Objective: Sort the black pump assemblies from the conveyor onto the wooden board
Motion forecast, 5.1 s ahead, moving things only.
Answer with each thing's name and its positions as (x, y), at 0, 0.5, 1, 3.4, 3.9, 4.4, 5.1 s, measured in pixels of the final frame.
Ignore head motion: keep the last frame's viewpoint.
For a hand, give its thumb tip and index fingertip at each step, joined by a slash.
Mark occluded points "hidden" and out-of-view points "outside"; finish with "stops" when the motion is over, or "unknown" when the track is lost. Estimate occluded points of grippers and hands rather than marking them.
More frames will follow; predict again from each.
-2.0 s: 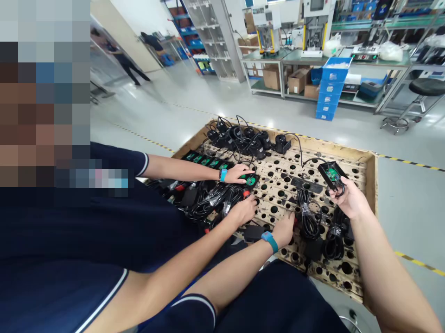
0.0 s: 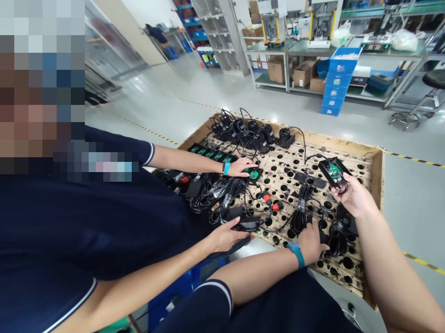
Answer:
black control box with green circuit board: (334, 173) (335, 170) (381, 160) hidden hidden hidden hidden
black power adapter with coiled cable: (322, 240) (324, 238) (307, 230) (274, 224) stops
black power adapter with coiled cable: (349, 222) (349, 222) (349, 222) (361, 230) (356, 258) (326, 278) (296, 235)
left hand: (329, 248)/(316, 222) (327, 253)/(320, 229) (312, 245)/(310, 222) (318, 232)/(319, 237) (334, 243)/(322, 217) (302, 233)/(301, 208) (266, 229)/(267, 207)
right hand: (341, 172)/(338, 177) (342, 169)/(339, 175) (396, 164)/(386, 166) (364, 243)/(368, 224) (348, 269)/(351, 266) (334, 290)/(329, 276) (317, 239)/(303, 232)

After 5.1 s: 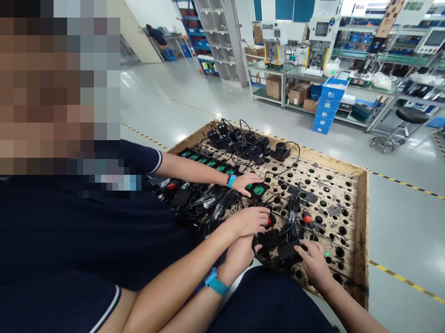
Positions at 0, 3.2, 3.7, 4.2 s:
left hand: (258, 244)/(261, 221) outside outside unknown
right hand: (309, 256)/(296, 248) outside outside unknown

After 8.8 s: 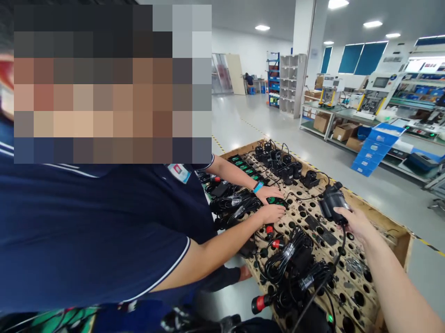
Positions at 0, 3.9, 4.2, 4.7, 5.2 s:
black pump assembly with cable: (335, 205) (287, 264) (279, 264) (288, 273) (307, 322)
left hand: (288, 215)/(291, 219) (212, 261)/(209, 272) (268, 306)/(274, 284) (280, 275)/(272, 270) (280, 209)/(276, 207)
right hand: (333, 208)/(336, 210) (307, 242)/(306, 247) (296, 240)/(299, 242) unknown

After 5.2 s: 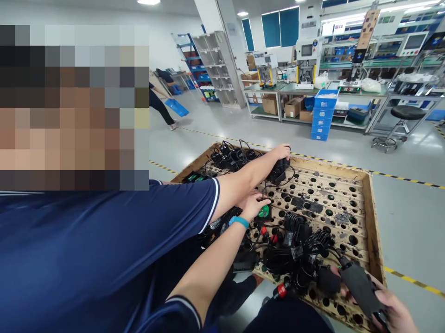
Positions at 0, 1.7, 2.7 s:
black pump assembly with cable: (327, 266) (292, 249) (292, 254)
right hand: (376, 291)/(347, 274) (298, 242)/(286, 225) (311, 273)/(291, 264)

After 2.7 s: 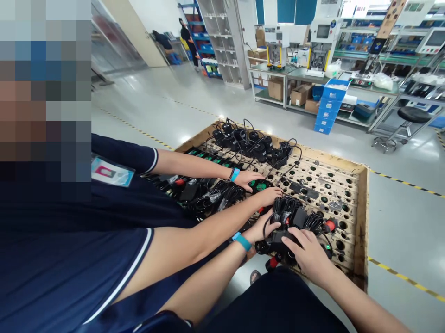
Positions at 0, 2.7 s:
left hand: (281, 223)/(282, 206) outside

